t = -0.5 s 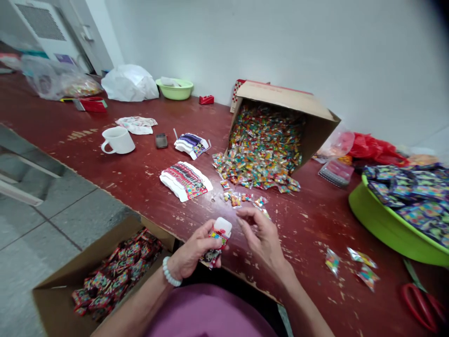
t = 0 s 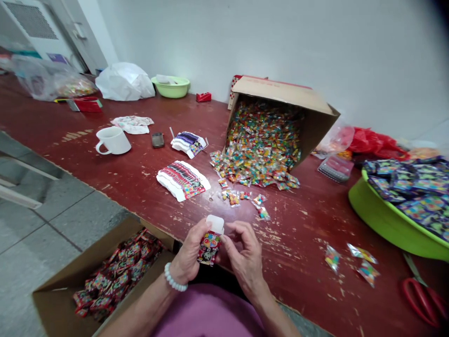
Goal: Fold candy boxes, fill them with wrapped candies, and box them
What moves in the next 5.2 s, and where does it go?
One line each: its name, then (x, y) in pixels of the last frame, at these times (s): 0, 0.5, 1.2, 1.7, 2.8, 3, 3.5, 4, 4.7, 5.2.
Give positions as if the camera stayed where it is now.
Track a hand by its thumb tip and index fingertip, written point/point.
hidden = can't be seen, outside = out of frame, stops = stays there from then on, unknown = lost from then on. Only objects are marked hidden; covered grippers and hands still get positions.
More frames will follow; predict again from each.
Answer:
red printed candy box: (210, 245) (211, 249) (209, 252) (197, 247) hidden hidden hidden hidden hidden hidden
red printed candy box: (194, 189) (194, 189) (194, 189) (194, 189) (192, 188) (207, 221) (204, 249) (207, 234) (214, 251) (212, 253)
left hand: (213, 222)/(217, 226) (212, 222)/(223, 223) (215, 226)/(225, 225) (201, 218)/(209, 218) (191, 193)/(185, 191) (202, 222)/(192, 223) (212, 267)/(218, 264) (221, 243)/(218, 240) (215, 236)/(215, 234) (214, 229)/(221, 228)
right hand: (226, 236)/(224, 229) (222, 234)/(221, 229) (216, 240)/(215, 239) (193, 261)/(193, 224) (213, 221)/(213, 210) (222, 213)/(221, 207) (215, 230)/(216, 213) (218, 227)/(212, 229) (223, 229)/(223, 235) (226, 233)/(225, 235)

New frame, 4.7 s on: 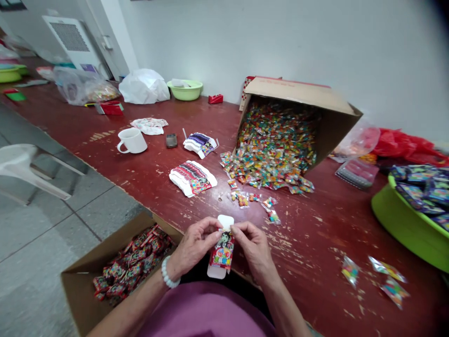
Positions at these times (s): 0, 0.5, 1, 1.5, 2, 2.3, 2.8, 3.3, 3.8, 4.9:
red printed candy box: (222, 250) (220, 251) (221, 248) (218, 249) (222, 244) (225, 237) (212, 226) (223, 238) (223, 238) (220, 248)
clear packet of colorful candies: (273, 216) (273, 216) (273, 216) (273, 216) (273, 216) (273, 216) (269, 218) (238, 234) hidden hidden
left hand: (223, 235)/(223, 233) (223, 228)/(230, 228) (219, 221)/(237, 230) (222, 221)/(236, 231) (222, 218)/(237, 223) (231, 225)/(234, 218) (220, 222)/(215, 210) (225, 239)/(218, 227) (231, 234)/(234, 228) (222, 221)/(236, 227)
right hand: (232, 229)/(231, 235) (234, 232)/(233, 235) (228, 228)/(227, 231) (229, 237)/(223, 236) (232, 233)/(228, 230) (243, 224)/(238, 219) (269, 215)/(272, 219) (242, 232)/(243, 224) (247, 231)/(247, 218) (227, 232)/(228, 235)

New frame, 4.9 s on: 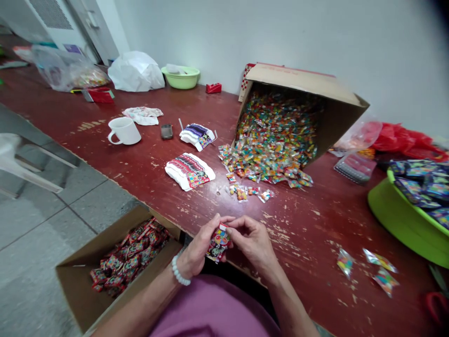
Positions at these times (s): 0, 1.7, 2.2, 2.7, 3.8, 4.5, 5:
red printed candy box: (199, 179) (196, 181) (196, 184) (201, 191) (222, 217) (212, 238) (211, 238)
left hand: (221, 216)/(235, 221) (193, 186)/(187, 176) (188, 190)/(184, 187) (193, 194)/(188, 198) (226, 227)/(222, 216) (218, 220)/(220, 223) (212, 213)/(227, 229)
right hand: (225, 227)/(227, 230) (206, 182)/(212, 176) (215, 177)/(214, 176) unknown

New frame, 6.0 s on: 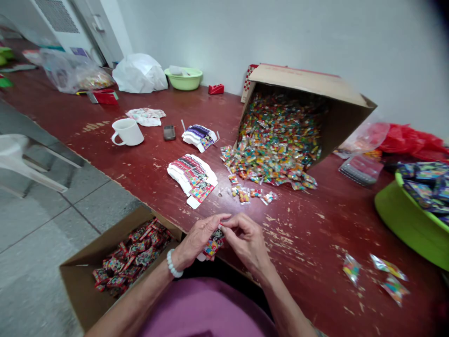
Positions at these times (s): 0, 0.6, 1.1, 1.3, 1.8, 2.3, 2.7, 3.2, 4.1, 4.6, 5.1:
red printed candy box: (213, 242) (214, 244) (208, 229) (202, 229) (215, 227) (211, 220) (213, 219) (219, 220) (240, 243) (241, 245) (235, 238)
clear packet of yellow and red candies: (244, 197) (244, 197) (243, 195) (243, 202) (240, 222) (254, 232) (259, 242) (260, 240) (262, 246) (262, 247) (268, 241)
right hand: (225, 226)/(224, 231) (227, 232)/(223, 237) (242, 199)/(240, 185) (245, 195)/(248, 194) (251, 217)/(251, 217) (263, 228)/(263, 228) (273, 243)/(266, 233) (267, 248)/(267, 245) (269, 252)/(275, 243) (269, 253)/(275, 244) (276, 247)/(280, 239)

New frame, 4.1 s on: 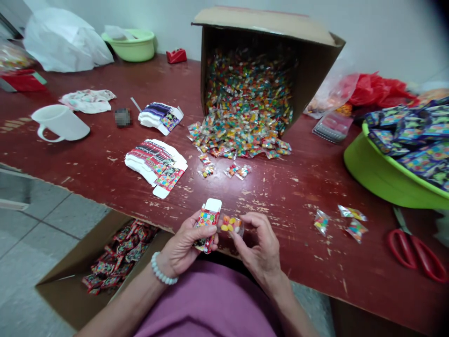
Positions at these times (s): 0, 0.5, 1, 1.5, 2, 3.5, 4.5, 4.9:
red printed candy box: (206, 227) (208, 230) (202, 223) (185, 220) (179, 219) (183, 237) (184, 241) (182, 245)
clear packet of yellow and red candies: (230, 225) (231, 226) (240, 218) (254, 213) stops
clear packet of colorful candies: (243, 171) (243, 171) (243, 171) (242, 173) (239, 179) hidden hidden hidden
left hand: (219, 228)/(219, 217) (219, 232)/(222, 218) (212, 221)/(213, 211) (191, 210)/(194, 208) (187, 209)/(190, 207) (186, 216)/(193, 218) (185, 214)/(198, 209) (182, 213)/(203, 211)
right hand: (238, 229)/(242, 220) (237, 230)/(242, 220) (247, 222)/(250, 213) (245, 171)/(248, 167) (241, 175)/(241, 179) (195, 228)/(195, 220) (196, 225)/(192, 228) (186, 227)/(191, 230)

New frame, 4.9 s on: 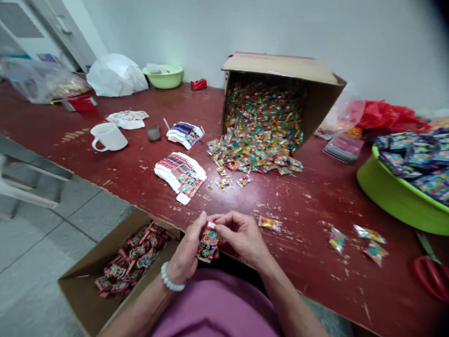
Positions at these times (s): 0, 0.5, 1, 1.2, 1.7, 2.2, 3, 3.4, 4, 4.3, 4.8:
red printed candy box: (209, 242) (201, 243) (168, 245) hidden hidden hidden hidden hidden hidden hidden hidden
red printed candy box: (190, 187) (190, 187) (190, 187) (190, 187) (187, 195) (184, 244) (200, 237) (198, 232) (200, 233) (203, 239) (206, 242)
left hand: (210, 214)/(225, 216) (204, 218)/(212, 218) (161, 219)/(175, 218) (130, 230)/(137, 227) (164, 207)/(166, 197) (183, 250)/(207, 248) (213, 242)/(214, 252) (212, 243)/(210, 249) (205, 236)/(193, 211) (206, 232)/(198, 216) (209, 232)/(203, 224)
right hand: (214, 226)/(216, 230) (201, 245)/(202, 228) (171, 261)/(168, 224) (180, 212)/(185, 189) (194, 186)/(200, 178) (199, 212)/(197, 213) (211, 230)/(209, 233) (208, 231)/(209, 237) (208, 224)/(214, 213) (206, 225)/(211, 214) (214, 225)/(208, 223)

